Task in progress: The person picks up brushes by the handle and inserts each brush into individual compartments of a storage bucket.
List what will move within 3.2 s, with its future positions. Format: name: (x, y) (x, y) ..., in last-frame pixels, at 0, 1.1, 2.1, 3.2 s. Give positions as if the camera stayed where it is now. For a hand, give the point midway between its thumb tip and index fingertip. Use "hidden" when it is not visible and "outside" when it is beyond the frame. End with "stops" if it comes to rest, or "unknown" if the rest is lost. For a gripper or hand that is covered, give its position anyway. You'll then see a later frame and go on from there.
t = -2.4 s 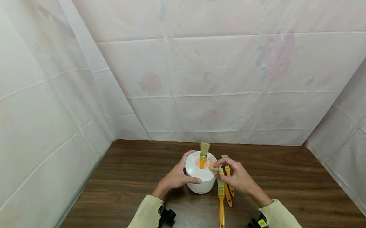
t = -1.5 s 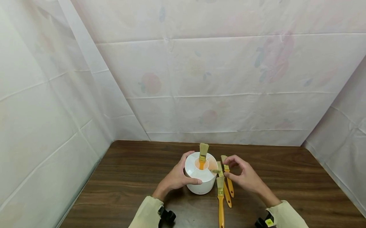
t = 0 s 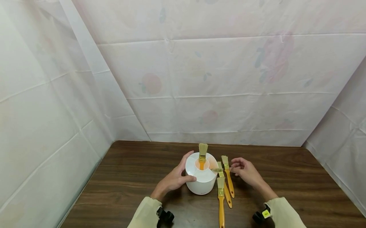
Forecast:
yellow-handled paintbrush: (228, 176) (228, 176) (228, 175) (235, 168)

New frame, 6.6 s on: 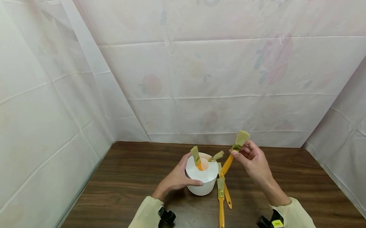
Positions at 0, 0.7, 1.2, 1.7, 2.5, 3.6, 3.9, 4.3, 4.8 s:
yellow-handled paintbrush: (233, 155) (230, 155) (228, 156) (227, 158) (224, 160) (219, 164) (218, 165) (217, 166) (216, 168)
right hand: (230, 148) (226, 150) (224, 153) (222, 155) (219, 157) (213, 162) (212, 163) (211, 165) (210, 167)

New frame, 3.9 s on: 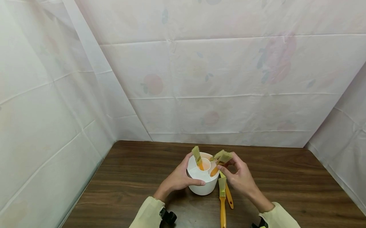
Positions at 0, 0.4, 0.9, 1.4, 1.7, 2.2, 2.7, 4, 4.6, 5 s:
yellow-handled paintbrush: (220, 165) (218, 166) (217, 168) (216, 169) (215, 170) (214, 170) (214, 173) (214, 176) stops
right hand: (214, 163) (212, 165) (211, 167) (209, 170) (208, 171) (208, 173) (207, 175) (207, 178) (213, 176) (219, 173)

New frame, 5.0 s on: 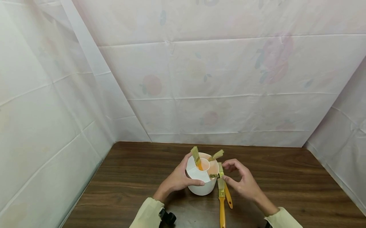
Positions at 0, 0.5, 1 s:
right hand: (218, 172) (223, 168) (226, 169)

